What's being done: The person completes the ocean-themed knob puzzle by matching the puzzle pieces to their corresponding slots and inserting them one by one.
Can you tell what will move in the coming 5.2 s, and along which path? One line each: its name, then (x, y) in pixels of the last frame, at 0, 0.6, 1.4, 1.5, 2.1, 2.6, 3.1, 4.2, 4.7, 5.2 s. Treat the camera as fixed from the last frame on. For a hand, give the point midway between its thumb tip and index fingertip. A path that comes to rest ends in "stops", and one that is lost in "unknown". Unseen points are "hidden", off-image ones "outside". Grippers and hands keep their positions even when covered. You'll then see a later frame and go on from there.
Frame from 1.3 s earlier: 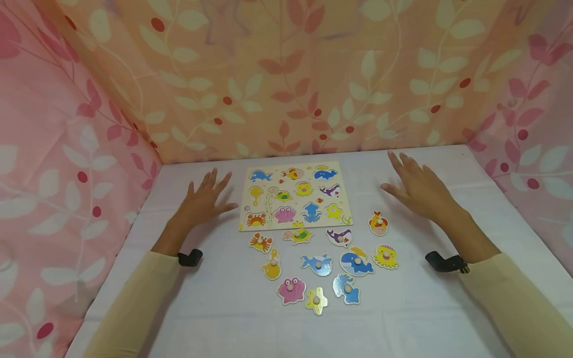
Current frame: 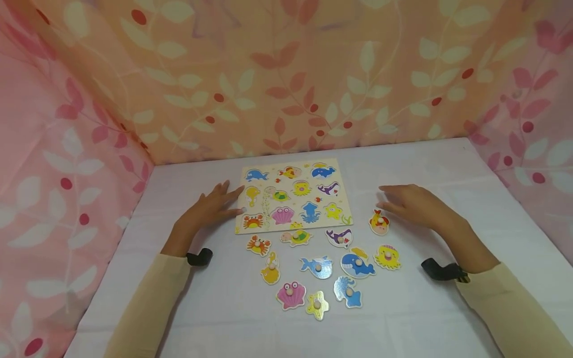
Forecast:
orange and yellow fish puzzle piece: (379, 223) (379, 223) (378, 223) (378, 223) (378, 223) (379, 222) (376, 219) (374, 218) (375, 214) (371, 208)
right hand: (380, 201) (382, 217) (382, 228) (382, 228) (381, 226) (381, 226) (378, 224) (376, 220) (377, 214) (371, 209)

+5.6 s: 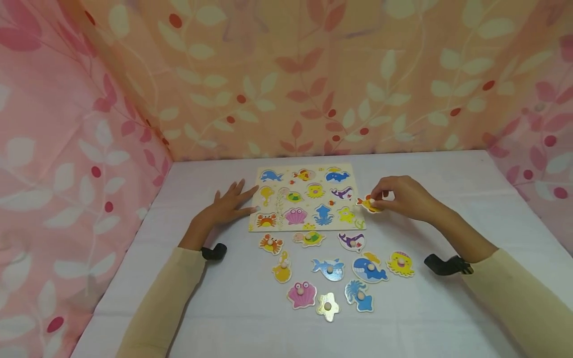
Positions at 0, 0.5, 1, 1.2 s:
orange and yellow fish puzzle piece: (371, 205) (349, 193) (328, 183) (321, 178)
right hand: (372, 204) (350, 192) (327, 181) (320, 179)

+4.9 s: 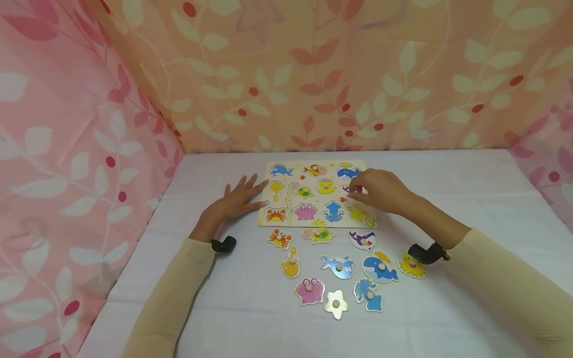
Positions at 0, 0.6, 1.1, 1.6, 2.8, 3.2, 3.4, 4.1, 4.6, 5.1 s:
yellow octopus puzzle piece: (412, 266) (412, 266) (412, 266) (412, 264) (412, 262) (407, 239) (401, 231) (377, 210) (360, 199) (343, 192)
right hand: (349, 197) (380, 224) (401, 252) (414, 272) (413, 264) (409, 241) (403, 233) (377, 210) (359, 199) (343, 191)

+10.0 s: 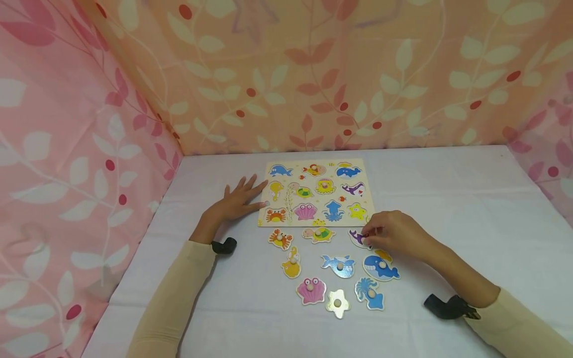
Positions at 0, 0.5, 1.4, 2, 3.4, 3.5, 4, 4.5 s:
purple whale puzzle piece: (362, 239) (362, 238) (363, 240) (362, 240) (366, 223) (366, 219) (363, 205) (358, 194)
right hand: (361, 242) (361, 244) (361, 245) (362, 247) (367, 229) (367, 225) (365, 209) (361, 198)

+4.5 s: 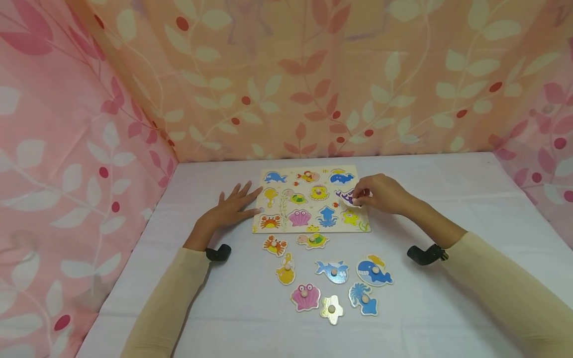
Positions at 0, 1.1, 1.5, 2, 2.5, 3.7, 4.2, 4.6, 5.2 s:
blue spouting whale puzzle piece: (375, 271) (375, 271) (375, 271) (375, 271) (375, 271) (374, 270) (374, 270) (374, 269) (375, 244)
right hand: (354, 203) (347, 198) (347, 198) (348, 199) (355, 202) (376, 277) (375, 275) (372, 274) (377, 249)

